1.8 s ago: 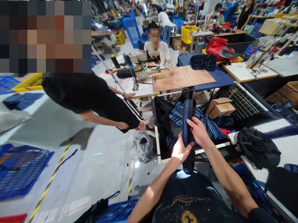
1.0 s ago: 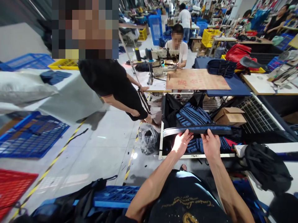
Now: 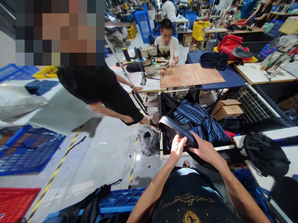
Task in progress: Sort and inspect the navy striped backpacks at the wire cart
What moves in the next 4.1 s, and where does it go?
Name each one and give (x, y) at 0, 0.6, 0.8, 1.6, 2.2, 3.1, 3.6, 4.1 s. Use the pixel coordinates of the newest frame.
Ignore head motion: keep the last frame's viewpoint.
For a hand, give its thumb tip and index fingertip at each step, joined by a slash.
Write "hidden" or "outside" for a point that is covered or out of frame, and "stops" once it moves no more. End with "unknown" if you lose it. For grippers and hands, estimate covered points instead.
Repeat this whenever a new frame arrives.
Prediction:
navy striped backpack: (183, 135) (185, 143) (187, 141) (207, 133) (181, 138) (178, 138) (175, 137) (176, 146)
right hand: (191, 145)/(191, 131) (186, 144)/(185, 140) (190, 137)/(191, 135) (222, 117)/(221, 125) (185, 146)/(186, 149) (193, 142)/(196, 141) (194, 134)/(196, 131) (199, 150)/(202, 147)

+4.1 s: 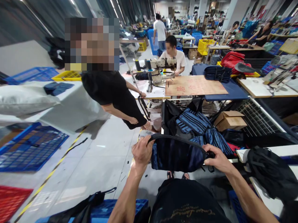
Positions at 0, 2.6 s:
navy striped backpack: (178, 154) (201, 157)
left hand: (152, 138)/(150, 137) (174, 149)/(172, 158)
right hand: (201, 160)/(204, 157) (221, 162)/(216, 155)

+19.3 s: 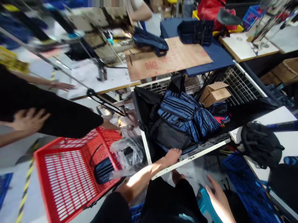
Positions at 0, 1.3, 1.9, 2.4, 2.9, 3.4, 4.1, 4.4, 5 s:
navy striped backpack: (171, 136) (178, 193) outside (212, 194) (200, 188) (174, 179) (178, 176) (197, 172) (183, 152)
left hand: (177, 159)/(180, 155) (92, 175)/(101, 157) outside outside/(133, 195) (81, 165)/(99, 157) (165, 174)/(171, 183) (146, 172)/(146, 168) (154, 210)/(149, 185) (121, 133)/(130, 121)
right hand: (198, 182)/(195, 173) outside/(295, 205) unknown

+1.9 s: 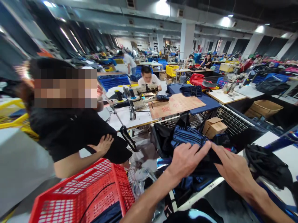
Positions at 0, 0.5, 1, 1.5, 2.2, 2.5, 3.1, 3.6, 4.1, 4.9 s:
navy striped backpack: (205, 162) (225, 150) (219, 146) (209, 147) (210, 149) (217, 148) (208, 143) (194, 146) (201, 150) (198, 150)
left hand: (197, 152)/(206, 142) (196, 180)/(188, 168) (180, 137)/(183, 136) (206, 142)/(209, 142) (196, 147)/(196, 145) (205, 157)/(198, 155) (178, 136)/(181, 130) (204, 148)/(208, 141) (178, 142)/(182, 146) (194, 137)/(191, 139)
right hand: (217, 155)/(209, 142) (244, 125)/(241, 119) unknown

